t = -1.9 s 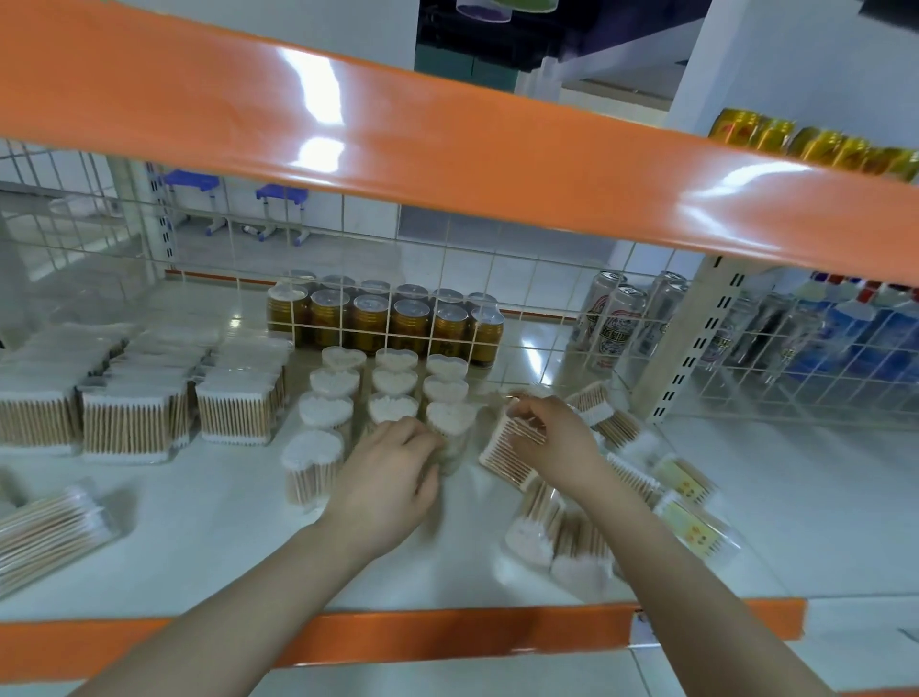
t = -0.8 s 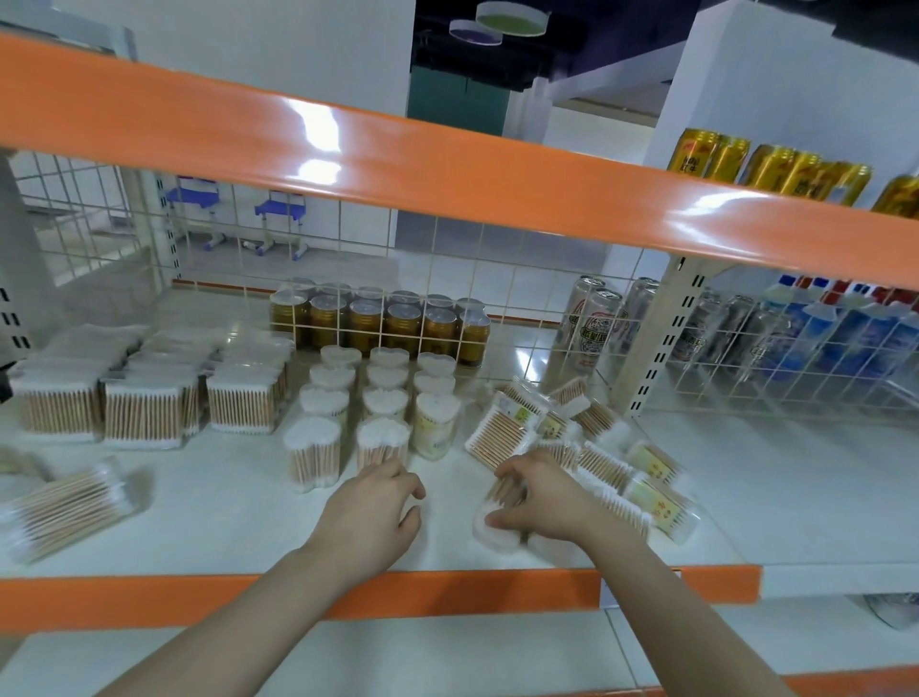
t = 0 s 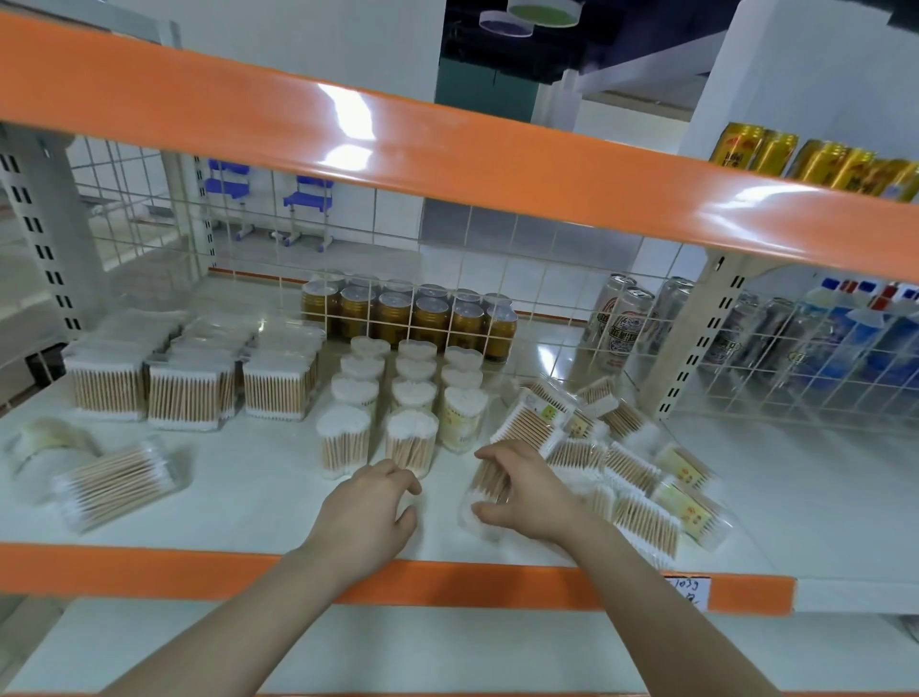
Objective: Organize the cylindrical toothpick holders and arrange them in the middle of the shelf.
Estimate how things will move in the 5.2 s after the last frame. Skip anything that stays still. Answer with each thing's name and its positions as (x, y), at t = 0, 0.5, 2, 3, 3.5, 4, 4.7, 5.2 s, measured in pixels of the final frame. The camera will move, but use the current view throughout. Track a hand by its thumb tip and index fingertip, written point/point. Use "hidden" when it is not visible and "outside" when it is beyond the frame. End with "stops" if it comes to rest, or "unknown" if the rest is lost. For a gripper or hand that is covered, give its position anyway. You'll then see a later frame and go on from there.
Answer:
heart-shaped clear swab holder with yellow label: (485, 496) (483, 487) (493, 471) (466, 447) (468, 449) (473, 453) (497, 450) (495, 448)
left hand: (416, 490)/(427, 469) (420, 485)/(434, 465) (438, 477)/(437, 452) (476, 487)/(459, 477) (487, 491)/(454, 474) (490, 491)/(449, 451) (450, 483)/(451, 460) (410, 451)/(415, 438)
right hand: (470, 504)/(473, 446) (464, 485)/(497, 445) (508, 436)/(508, 437) (472, 388)/(502, 422) (477, 399)/(481, 423) (491, 422)/(486, 414) (506, 424)/(510, 415) (501, 447)/(509, 422)

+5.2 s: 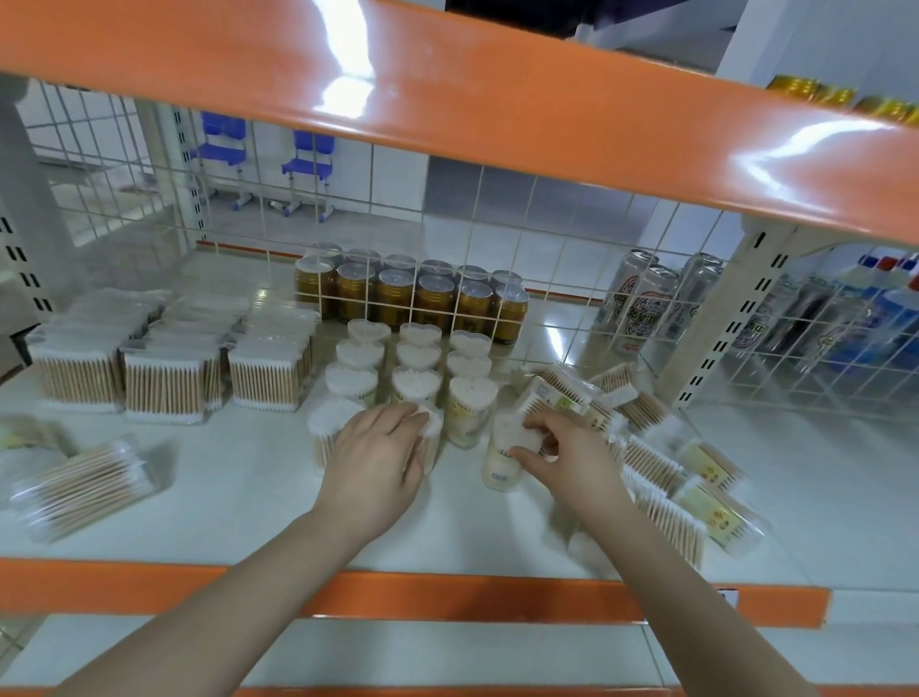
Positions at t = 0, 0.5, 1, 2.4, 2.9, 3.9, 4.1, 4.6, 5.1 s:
heart-shaped clear swab holder with yellow label: (507, 450) (491, 463) (471, 450) (478, 443) stops
flat cotton swab pack with green label: (537, 407) (537, 407) (537, 407) (539, 431) (565, 453) (515, 504) (494, 504) (453, 496) (432, 497)
left hand: (412, 454)/(418, 436) (405, 462)/(417, 437) (402, 480)/(421, 439) (436, 453)/(446, 443) (462, 474)/(472, 453) (465, 468)/(462, 442) (453, 451)/(446, 419) (432, 432)/(437, 419) (426, 417)/(433, 376)
right hand: (512, 446)/(522, 418) (504, 466)/(503, 447) (466, 453)/(482, 425) (548, 438)/(562, 415) (582, 431)/(583, 417) (561, 450)/(534, 435) (546, 455)/(526, 436) (511, 443)/(511, 438) (480, 464)/(488, 405)

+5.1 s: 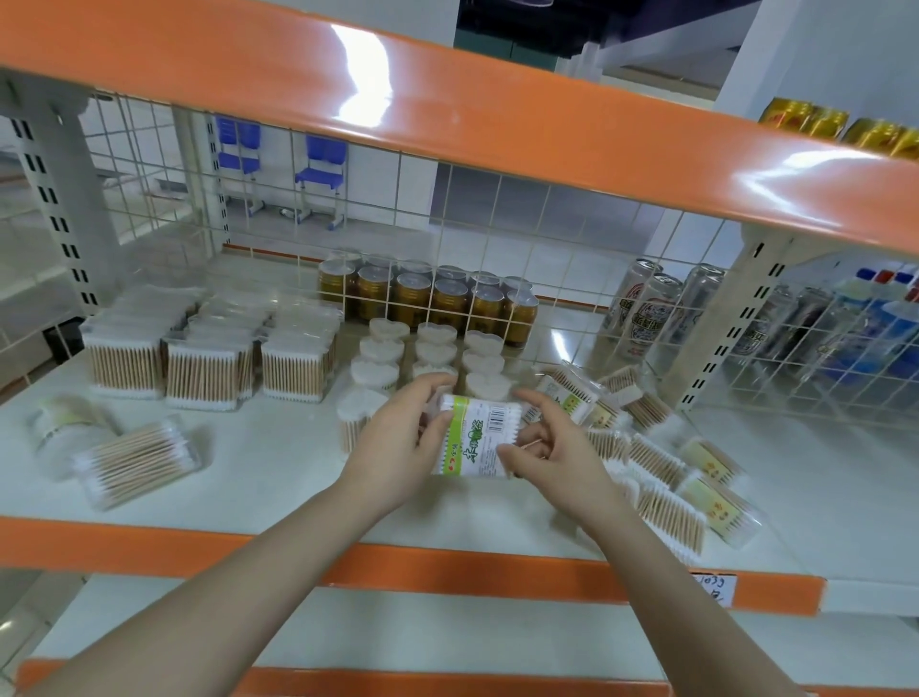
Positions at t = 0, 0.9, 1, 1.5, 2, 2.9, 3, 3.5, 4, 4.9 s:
flat cotton swab pack with green label: (478, 437) (463, 429) (461, 431) (452, 437) (448, 439) (331, 457) (300, 449) (244, 411) (274, 397) (286, 390)
left hand: (448, 403)/(455, 365) (422, 389)/(423, 362) (422, 388)/(423, 363) (418, 393)/(418, 369) (411, 402)/(414, 400) (314, 441)/(303, 430) (286, 434)/(275, 420) (239, 400)/(245, 370) (279, 418)/(303, 376) (240, 420)/(262, 392)
right hand: (497, 447)/(505, 393) (485, 462)/(498, 472) (482, 465)/(502, 480) (473, 476)/(496, 492) (475, 464)/(484, 481) (402, 460)/(400, 472) (382, 452)/(376, 465) (332, 408)/(322, 401) (352, 363)/(345, 358) (359, 364)/(355, 349)

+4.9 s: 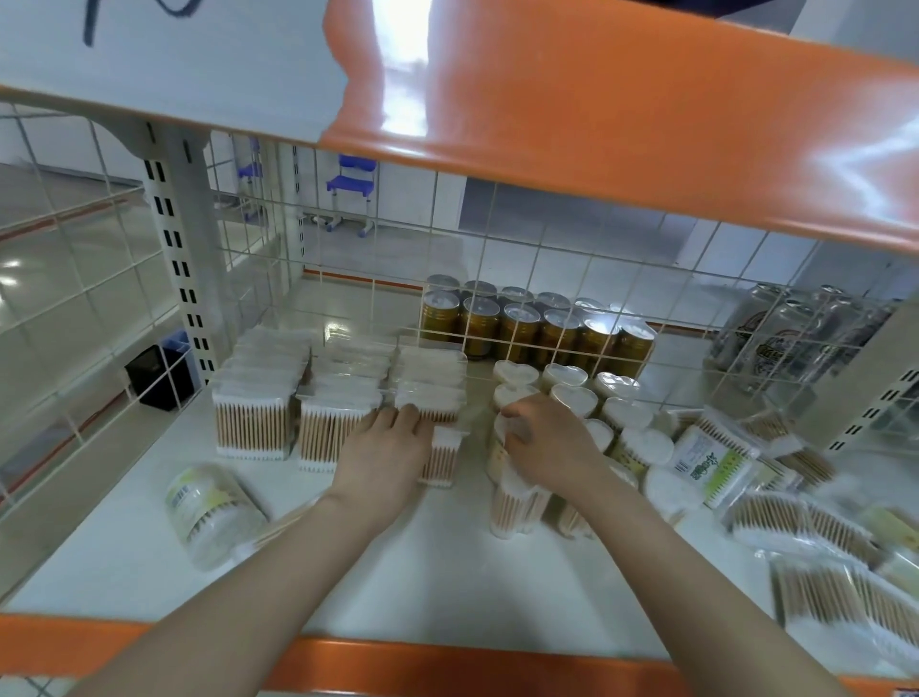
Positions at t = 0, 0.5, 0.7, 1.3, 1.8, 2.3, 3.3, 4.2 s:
heart-shaped clear swab holder with yellow label: (276, 532) (276, 532) (276, 532) (276, 532) (276, 532) (300, 543) (416, 586) (662, 568)
left hand: (381, 487)/(404, 456) (377, 482)/(405, 437) (380, 474)/(406, 432) (378, 488)/(372, 472) (266, 528)/(277, 499) (227, 510)/(239, 469) (343, 506)/(357, 472) (595, 544)/(588, 515)
right hand: (508, 423)/(495, 403) (507, 425)/(496, 404) (507, 425)/(494, 404) (484, 434)/(471, 411) (441, 474)/(422, 441) (341, 550)/(303, 469) (451, 612)/(427, 521) (690, 576)/(679, 512)

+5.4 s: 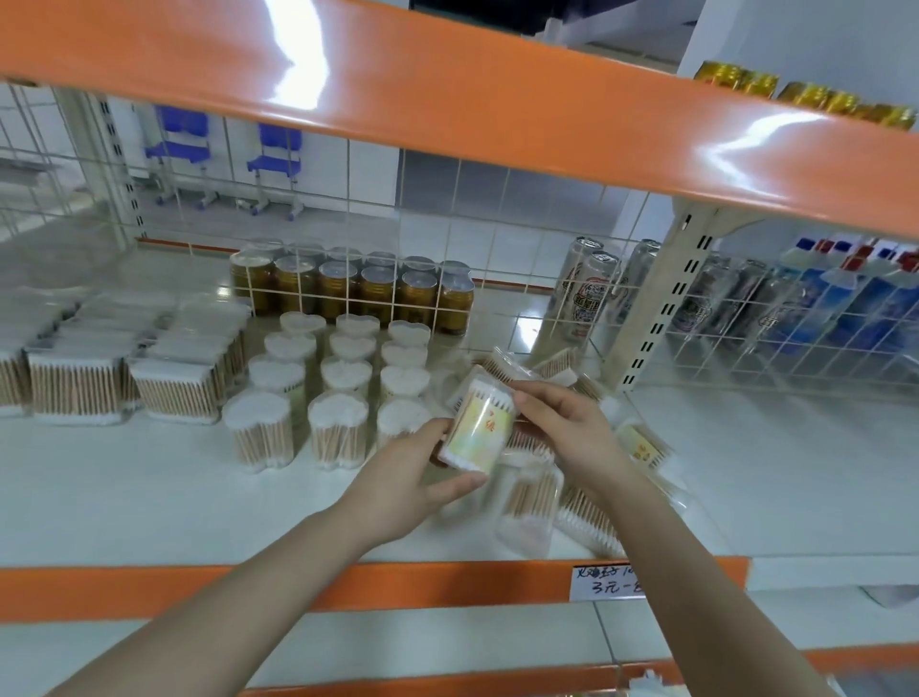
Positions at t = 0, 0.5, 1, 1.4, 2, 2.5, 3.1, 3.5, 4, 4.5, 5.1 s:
heart-shaped clear swab holder with yellow label: (480, 424) (482, 421) (451, 410) (433, 401) (442, 419) (454, 422) (455, 406) (467, 385) (461, 338) (447, 320) (447, 331)
left hand: (487, 469)/(471, 416) (492, 462)/(460, 437) (445, 443)/(425, 444) (446, 450)/(429, 405) (438, 424)/(425, 403) (456, 430)/(448, 381) (455, 434)/(453, 369) (430, 406)/(426, 373) (401, 367)/(407, 348) (407, 370)/(414, 344) (408, 370)/(413, 344)
right hand: (511, 396)/(501, 387) (493, 375)/(501, 389) (473, 367)/(474, 381) (467, 368)/(461, 360) (464, 395)/(463, 377) (485, 390)/(478, 375) (480, 380)/(483, 370) (484, 352)/(492, 348) (471, 327)/(484, 308) (448, 319)/(461, 302) (444, 335)/(457, 308)

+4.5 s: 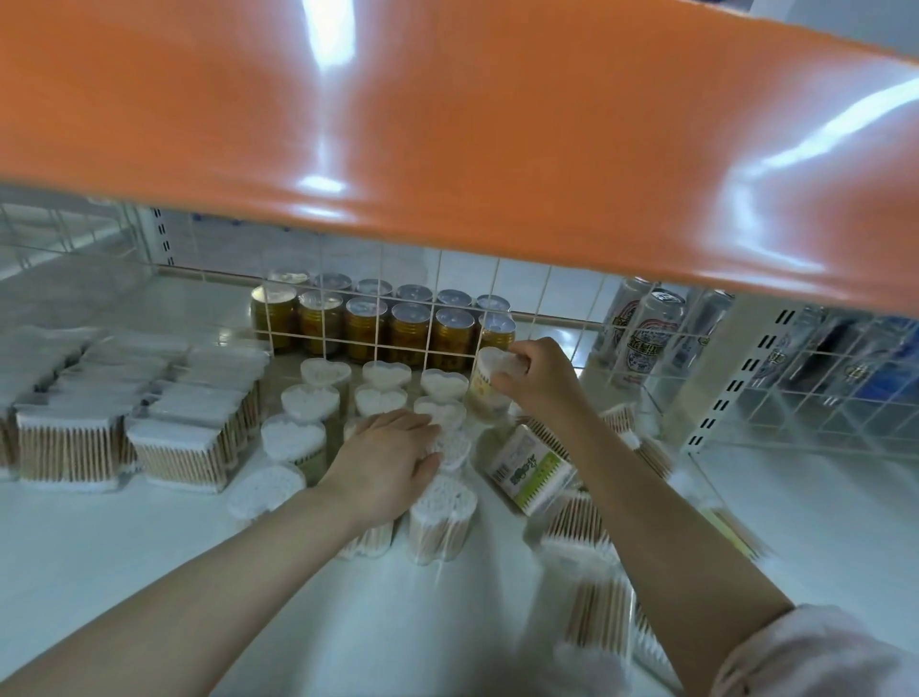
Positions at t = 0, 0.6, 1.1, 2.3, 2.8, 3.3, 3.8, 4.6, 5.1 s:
heart-shaped clear swab holder with yellow label: (492, 381) (492, 392) (492, 399) (516, 393) (489, 402) stops
left hand: (445, 441)/(452, 405) (446, 441)/(451, 405) (447, 441)/(450, 406) (446, 438)/(451, 403) (445, 440)/(450, 402) (449, 437)/(449, 405) (467, 436)/(471, 410) (454, 470)/(449, 478) (466, 450)/(468, 434)
right hand: (491, 373)/(505, 352) (486, 391)/(500, 357) (487, 396)/(503, 363) (530, 377)/(544, 350) (484, 395)/(496, 367) (486, 397)/(497, 371) (573, 397)/(570, 378) (540, 437)/(567, 401) (534, 424)/(563, 408)

